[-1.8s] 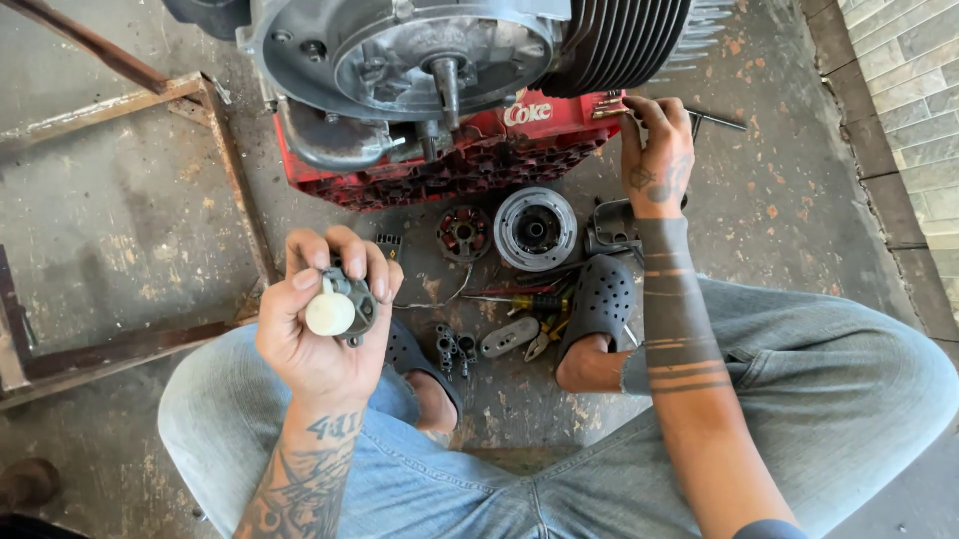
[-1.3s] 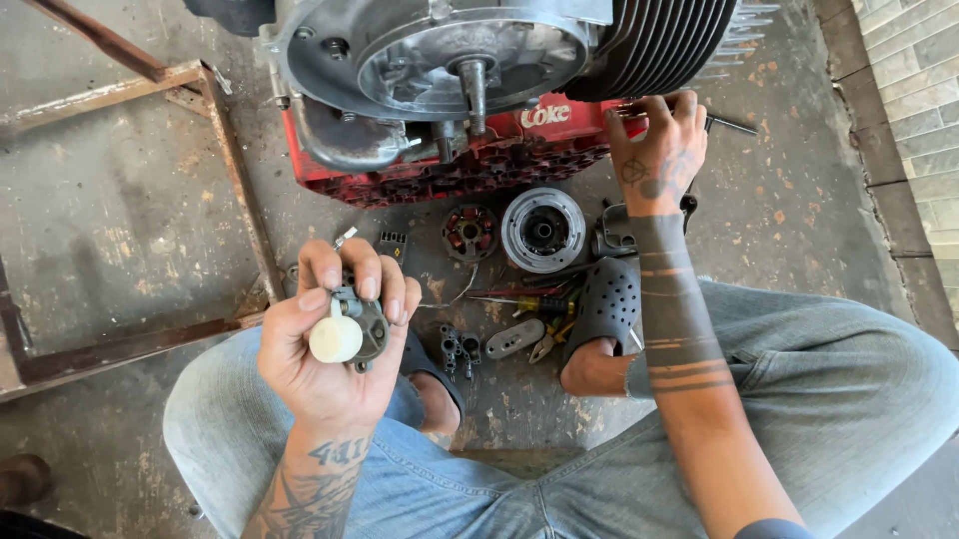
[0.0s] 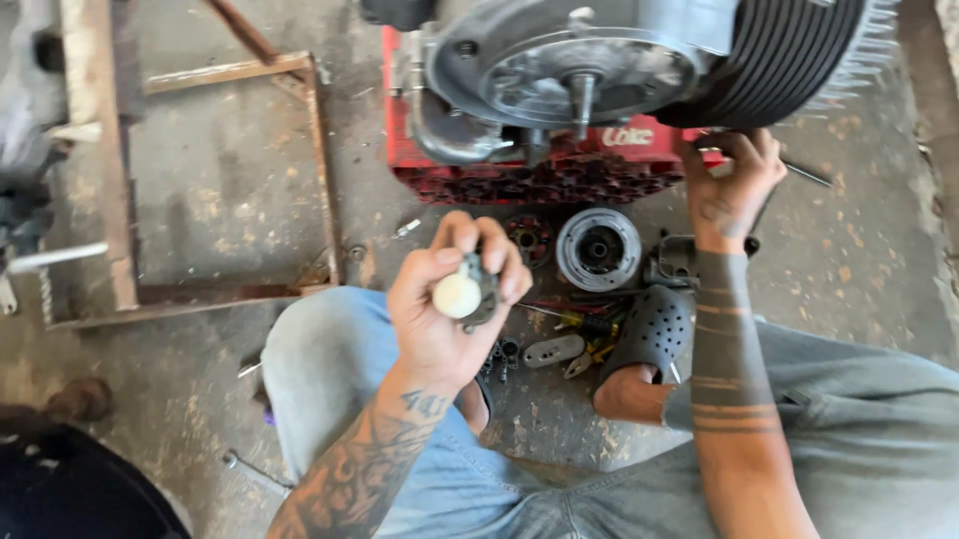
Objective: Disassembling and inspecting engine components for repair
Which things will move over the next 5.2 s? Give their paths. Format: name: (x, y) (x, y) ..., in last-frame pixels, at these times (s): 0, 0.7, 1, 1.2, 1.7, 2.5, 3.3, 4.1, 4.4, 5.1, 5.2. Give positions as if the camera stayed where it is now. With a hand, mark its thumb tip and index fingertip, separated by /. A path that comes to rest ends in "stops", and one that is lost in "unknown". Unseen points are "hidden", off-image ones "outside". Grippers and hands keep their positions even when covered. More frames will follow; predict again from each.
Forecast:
grey carburetor cover with white float: (468, 293) (504, 356) (509, 372) (516, 383) (520, 398) (533, 401) (542, 416) (554, 409) (559, 418) (558, 413) (558, 406)
left hand: (451, 255)/(464, 253) (494, 308)/(501, 306) (510, 331)/(502, 327) (515, 340)/(505, 338) (513, 369)/(510, 350) (527, 365)/(531, 351) (541, 365)/(584, 348) (544, 387)/(567, 336) (553, 400)/(571, 343) (558, 401)/(565, 335) (555, 391)/(564, 330)
right hand: (679, 150)/(701, 146) (566, 400)/(598, 408) (518, 421)/(496, 417) (530, 421)/(509, 409) (540, 443)/(508, 427) (544, 426)/(529, 428) (602, 401)/(634, 400) (588, 395)/(622, 395) (607, 393)/(641, 397) (592, 392)/(611, 402) (590, 388)/(608, 397)

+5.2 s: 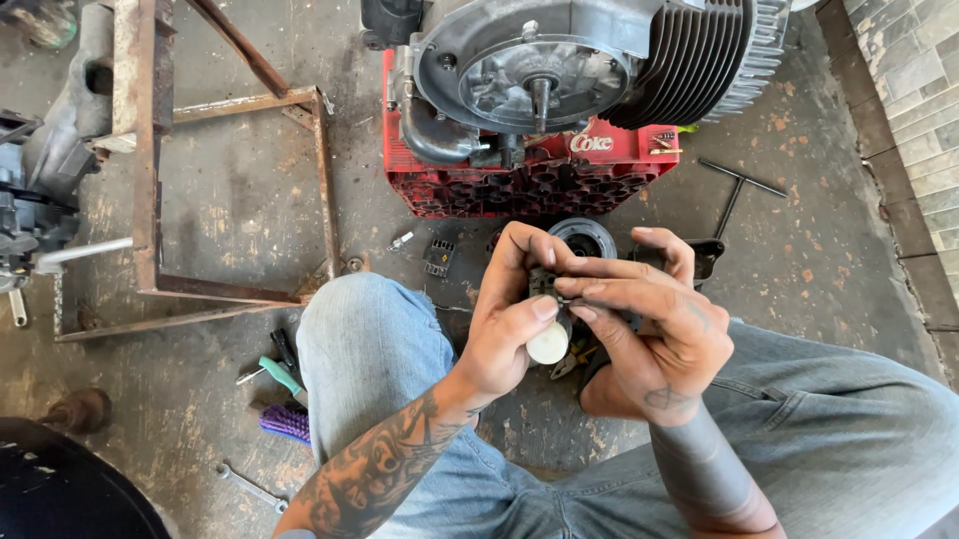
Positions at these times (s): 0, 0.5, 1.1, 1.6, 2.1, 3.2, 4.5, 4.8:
grey carburetor cover with white float: (547, 322) (548, 325) (551, 324) (560, 327) (552, 329) (572, 340) stops
left hand: (545, 307)/(551, 260) (544, 314)/(544, 266) (544, 312)/(550, 266) (554, 309)/(559, 286) (546, 302)/(559, 277) (566, 323)/(558, 299) (551, 349)/(560, 275) (558, 356)/(551, 280)
right hand: (573, 303)/(586, 304) (573, 317)/(583, 303) (570, 309)/(580, 299) (579, 308)/(586, 296) (570, 311)/(579, 296) (592, 315)/(591, 295) (592, 381)/(605, 327) (595, 372)/(608, 324)

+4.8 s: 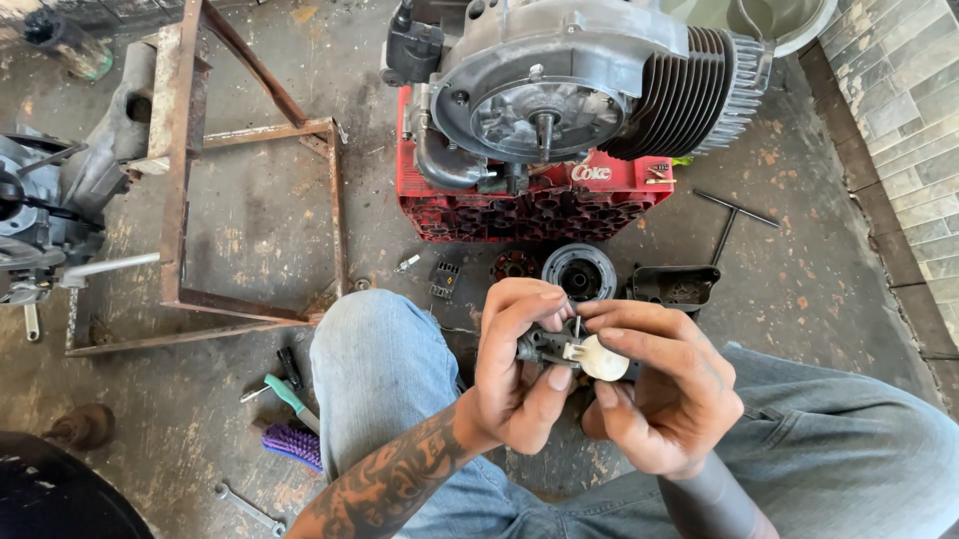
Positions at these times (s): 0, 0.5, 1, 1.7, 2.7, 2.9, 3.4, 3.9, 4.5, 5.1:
grey carburetor cover with white float: (580, 353) (596, 343) (610, 337) (610, 342) (605, 343) (605, 343) (608, 345) (613, 349) (610, 347) (604, 333)
thin metal float pin: (577, 326) (593, 315) (603, 312) (598, 316) (592, 320) (593, 320) (597, 321) (600, 327) hidden hidden
left hand: (564, 368)/(558, 295) (591, 362)/(592, 286) (611, 351)/(608, 286) (603, 355)/(607, 291) (600, 359)/(598, 296) (600, 357)/(598, 297) (603, 359)/(603, 295) (603, 364)/(606, 303) (600, 364)/(603, 318) (592, 349)/(600, 299)
right hand: (599, 385)/(611, 338) (613, 372)/(627, 318) (629, 368)/(638, 317) (633, 372)/(637, 321) (627, 372)/(631, 322) (627, 375)/(631, 324) (631, 378)/(637, 325) (641, 387)/(644, 327) (631, 381)/(637, 329) (630, 365)/(629, 311)

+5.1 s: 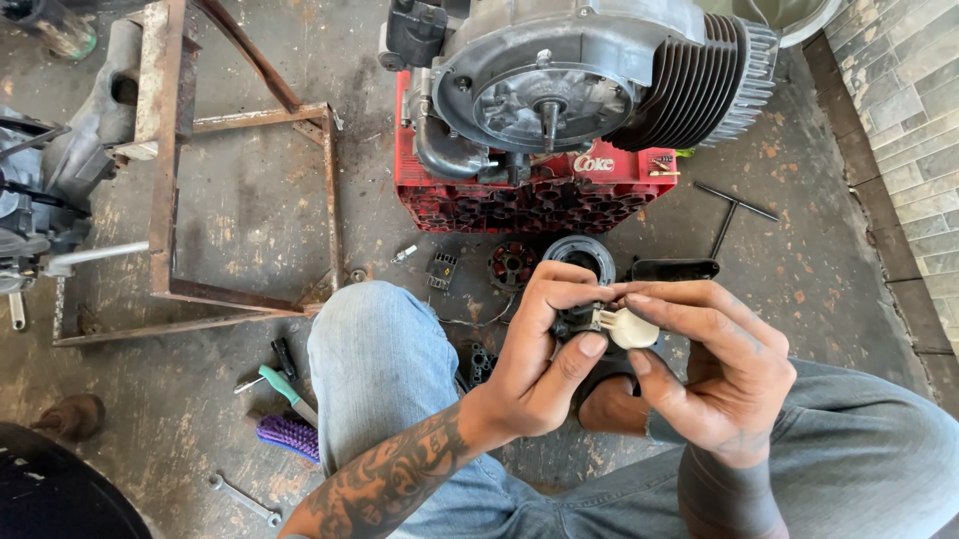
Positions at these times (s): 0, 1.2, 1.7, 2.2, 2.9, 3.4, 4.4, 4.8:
grey carburetor cover with white float: (610, 325) (602, 312) (553, 334) (554, 336) (554, 336) (581, 329) (592, 278) (611, 258)
left hand: (599, 341)/(607, 291) (586, 334)/(592, 271) (552, 310)/(565, 249) (552, 309)/(558, 248) (551, 307)/(559, 245) (567, 311)/(532, 251) (584, 275)/(590, 242) (586, 278)/(600, 244)
right hand: (636, 358)/(636, 303) (629, 347)/(629, 291) (615, 341)/(643, 338) (619, 388)/(611, 330) (615, 382)/(635, 368) (655, 300)/(635, 261) (576, 320)/(608, 228) (599, 297)/(643, 212)

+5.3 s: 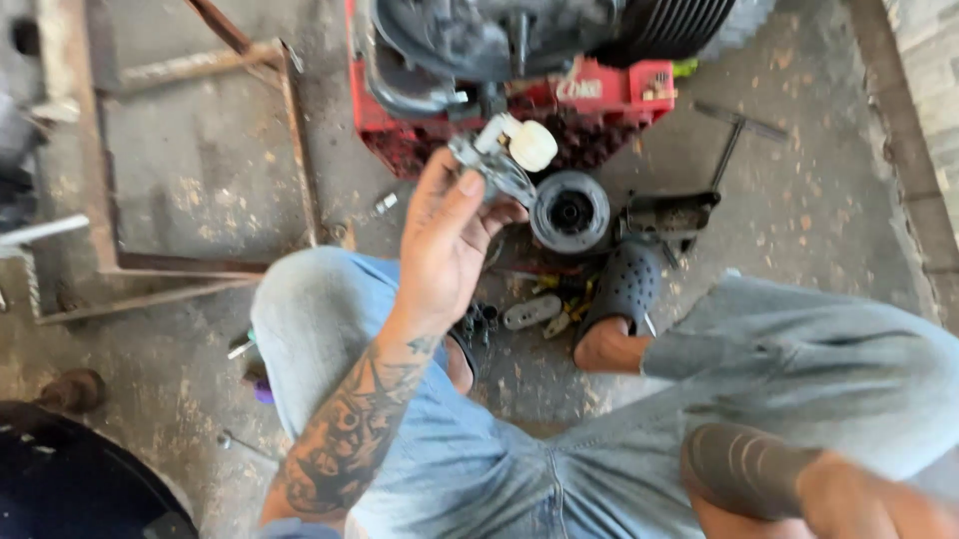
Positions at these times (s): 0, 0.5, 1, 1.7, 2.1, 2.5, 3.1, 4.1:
grey carburetor cover with white float: (505, 156) (460, 165) (451, 176) (460, 217) (457, 228) (435, 224) (386, 225) (469, 224)
red toothbrush: hidden (508, 248) (508, 248) hidden hidden hidden (488, 197) (529, 216)
left hand: (471, 185)/(486, 157) (434, 183)/(434, 169) (438, 196)/(432, 175) (450, 212)/(447, 178) (438, 203)/(462, 184) (405, 193)/(444, 169) (348, 182)/(405, 161) (452, 184)/(494, 172)

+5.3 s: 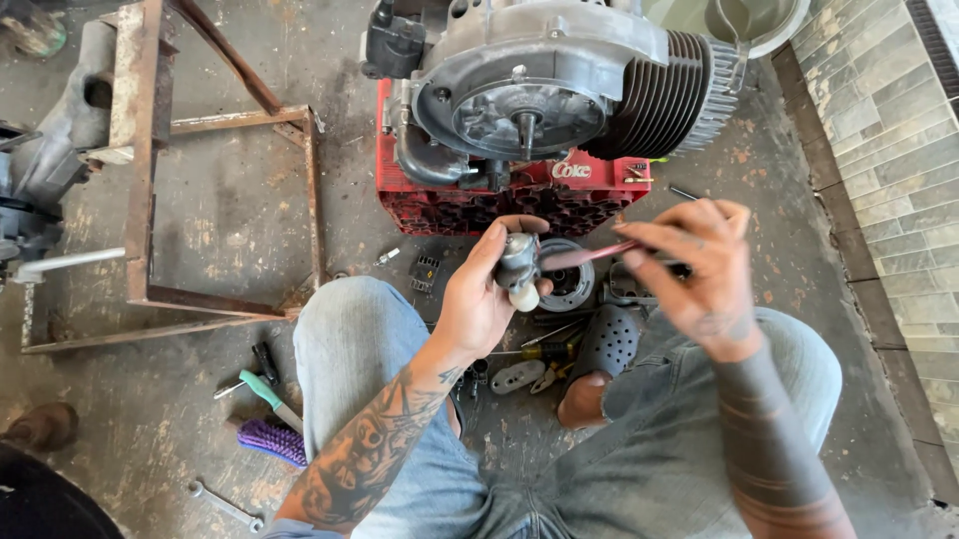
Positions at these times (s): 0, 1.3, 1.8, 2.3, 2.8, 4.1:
red toothbrush: (592, 253) (599, 254) (580, 275) (577, 279) (578, 281) (580, 272)
left hand: (499, 229)/(542, 224) (506, 231)/(547, 227) (501, 232)/(544, 223) (501, 226)/(547, 227) (496, 221)/(550, 232) (508, 241)/(526, 254)
right hand: (620, 259)/(614, 236) (623, 261)/(619, 241) (607, 274)/(604, 252) (610, 270)/(608, 250) (613, 271)/(613, 251) (611, 276)/(604, 255)

